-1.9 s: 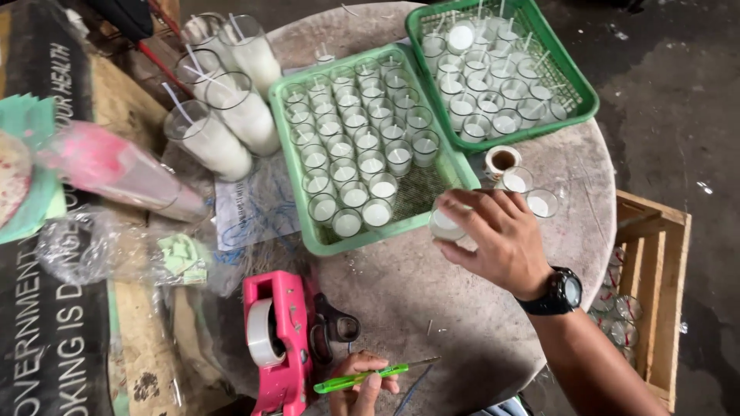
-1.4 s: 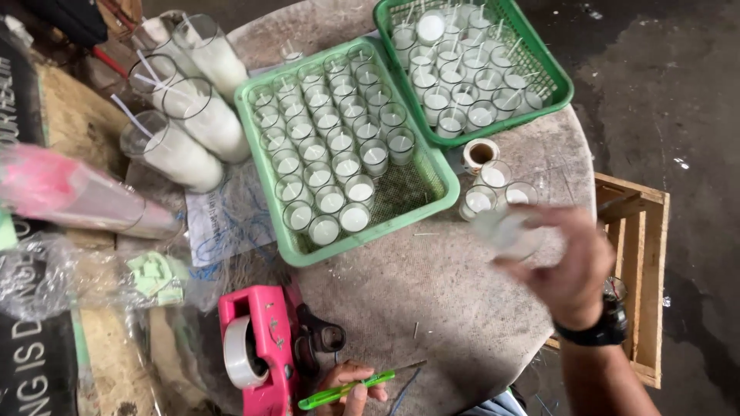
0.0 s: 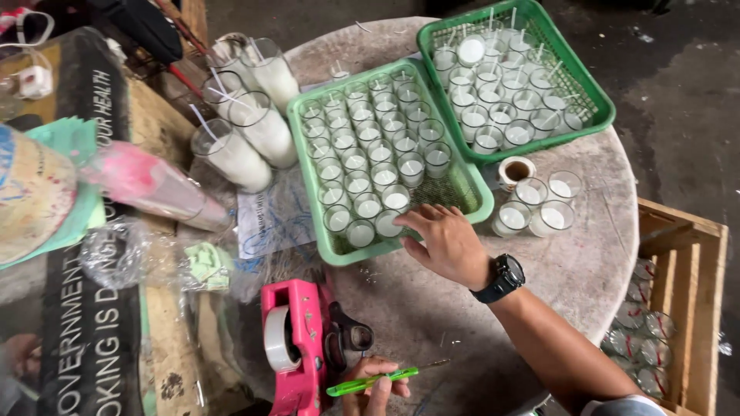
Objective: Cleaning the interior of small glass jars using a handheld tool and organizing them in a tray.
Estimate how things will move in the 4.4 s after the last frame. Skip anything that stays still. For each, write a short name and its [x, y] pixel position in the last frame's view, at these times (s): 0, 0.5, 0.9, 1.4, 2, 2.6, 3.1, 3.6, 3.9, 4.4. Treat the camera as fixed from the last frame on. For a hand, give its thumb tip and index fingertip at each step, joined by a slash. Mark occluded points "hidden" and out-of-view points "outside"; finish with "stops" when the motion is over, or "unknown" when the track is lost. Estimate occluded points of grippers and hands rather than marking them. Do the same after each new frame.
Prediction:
small glass candle jar: [390, 224] [423, 212] [465, 250] [497, 286] [585, 206] stops
small glass candle jar: [436, 159] [436, 159] [436, 159] [436, 159] [436, 159] [434, 157] [451, 181] [454, 282] [462, 285] [533, 270]
right hand: [405, 238]/[400, 222] [425, 235]/[438, 210] [487, 262]/[473, 220] [491, 306]/[514, 269] [577, 219]/[611, 195] [442, 181]/[440, 163] [454, 201]/[469, 188] [479, 270]/[461, 265] [482, 274]/[445, 270] [534, 277]/[551, 258]

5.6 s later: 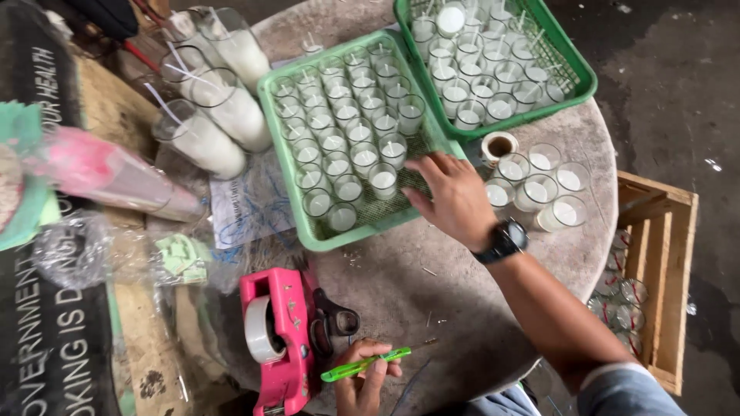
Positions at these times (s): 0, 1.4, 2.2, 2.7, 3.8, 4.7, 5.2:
green utility knife: [368, 364] [367, 366] [358, 374] [330, 412] [341, 403] [346, 408] [344, 408]
small glass candle jar: [383, 181] [441, 282] [465, 281] [453, 329] [449, 350] stops
left hand: [380, 359]/[388, 352] [380, 364]/[388, 356] [367, 367]/[376, 356] [354, 403]/[363, 388] [369, 392]/[370, 381] [375, 396]/[377, 389] [374, 396]/[377, 387]
right hand: [406, 190]/[411, 168] [450, 300]/[461, 249] [485, 285]/[450, 246] [451, 353]/[442, 306] [459, 380]/[430, 332] [460, 383]/[429, 337] [460, 385]/[429, 338]

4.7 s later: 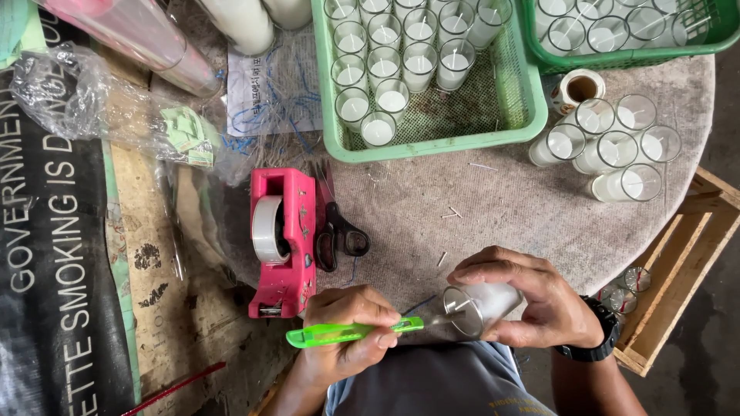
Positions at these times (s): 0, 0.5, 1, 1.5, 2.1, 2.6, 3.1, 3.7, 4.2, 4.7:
green utility knife: [356, 332] [353, 331] [351, 331] [358, 339] [361, 345] [358, 345] [363, 341] [319, 310] [355, 285] [357, 278]
small glass candle jar: [481, 304] [477, 304] [477, 305] [481, 319] [479, 317] [479, 318] [478, 315] [498, 300] [516, 274] [518, 249]
left hand: [392, 328]/[391, 320] [389, 327]/[390, 317] [386, 331]/[389, 324] [394, 341]/[396, 328] [401, 347]/[399, 333] [400, 345]/[398, 330] [402, 346]/[398, 330] [324, 313]/[345, 305] [369, 282]/[379, 282] [370, 276]/[380, 276]
right hand: [483, 334]/[459, 280] [481, 336]/[457, 281] [484, 342]/[457, 284] [491, 353]/[458, 295] [491, 353]/[458, 296] [490, 351]/[458, 296] [488, 349]/[456, 292] [514, 327]/[494, 273] [541, 280]/[529, 266] [531, 249]/[530, 249]

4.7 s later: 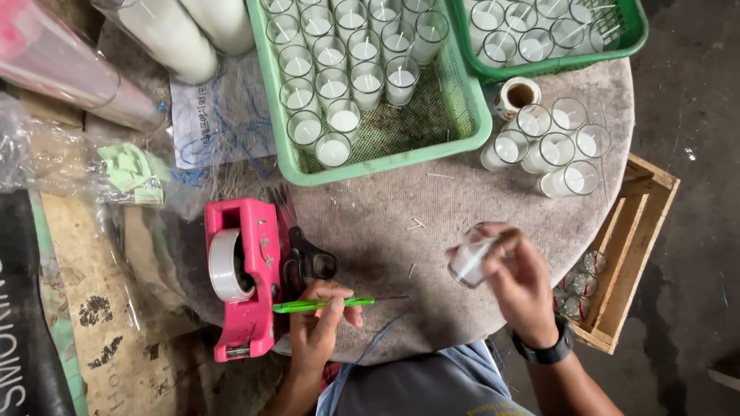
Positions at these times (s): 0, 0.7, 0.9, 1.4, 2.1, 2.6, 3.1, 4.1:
green utility knife: [326, 304] [324, 306] [326, 304] [325, 306] [325, 307] [329, 309] [329, 315] [323, 368]
small glass candle jar: [476, 258] [478, 281] [486, 295] [513, 222] [529, 182] stops
small glass candle jar: [401, 80] [401, 80] [401, 80] [401, 80] [401, 80] [401, 80] [404, 90] [443, 278]
left hand: [339, 300]/[349, 298] [337, 302]/[345, 299] [336, 301]/[344, 298] [338, 304]/[348, 297] [336, 305]/[347, 298] [341, 305]/[353, 301] [344, 309]/[354, 306] [340, 374]/[356, 355]
right hand: [488, 256]/[488, 256] [458, 303]/[483, 291] [471, 321]/[486, 305] [491, 236]/[524, 206] [521, 195]/[538, 197] [474, 143]/[481, 123] [403, 104]/[414, 89] [470, 282]/[415, 242]

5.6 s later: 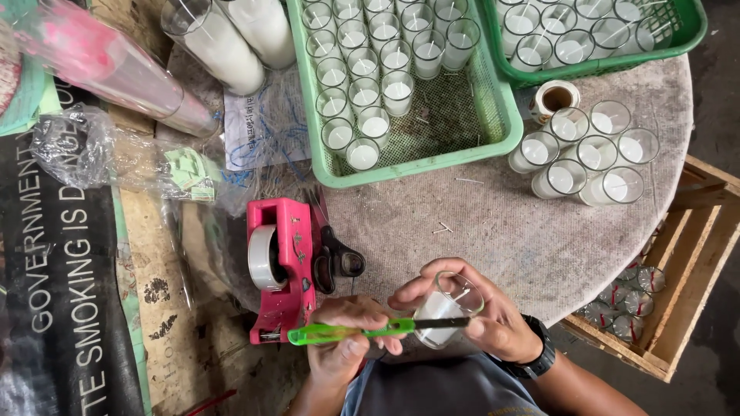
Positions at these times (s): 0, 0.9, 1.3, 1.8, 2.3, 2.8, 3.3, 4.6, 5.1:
green utility knife: [353, 332] [329, 338] [333, 345] stops
small glass candle jar: [446, 311] [459, 297] stops
left hand: [359, 337]/[378, 316] [354, 334]/[366, 321] [362, 339]/[370, 324] [368, 343]/[377, 329] stops
right hand: [470, 324]/[424, 276] [441, 306]/[434, 269] [444, 313]/[431, 274] stops

